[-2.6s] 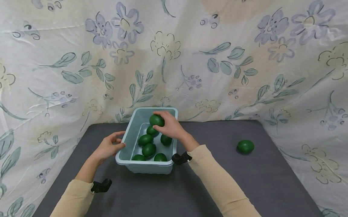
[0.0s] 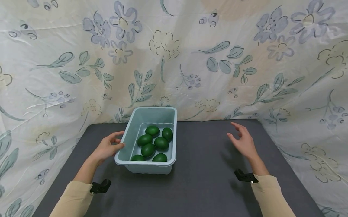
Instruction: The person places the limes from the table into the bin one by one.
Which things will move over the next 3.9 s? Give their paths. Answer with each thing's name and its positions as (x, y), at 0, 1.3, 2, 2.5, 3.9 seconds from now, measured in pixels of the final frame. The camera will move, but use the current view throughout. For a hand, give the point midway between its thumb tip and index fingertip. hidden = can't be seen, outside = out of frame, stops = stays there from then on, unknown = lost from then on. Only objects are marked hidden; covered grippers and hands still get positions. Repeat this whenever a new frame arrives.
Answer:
green lime: hidden (245, 145) (244, 144) (237, 143) (211, 132)
right hand: (231, 129) (245, 140) (244, 141) (237, 139) (209, 129)

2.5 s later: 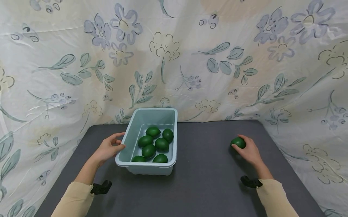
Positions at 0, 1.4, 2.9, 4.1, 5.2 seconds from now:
green lime: (238, 143) (211, 133) (183, 120) (158, 124) (151, 157)
right hand: (238, 140) (210, 130) (181, 118) (155, 122) (157, 123)

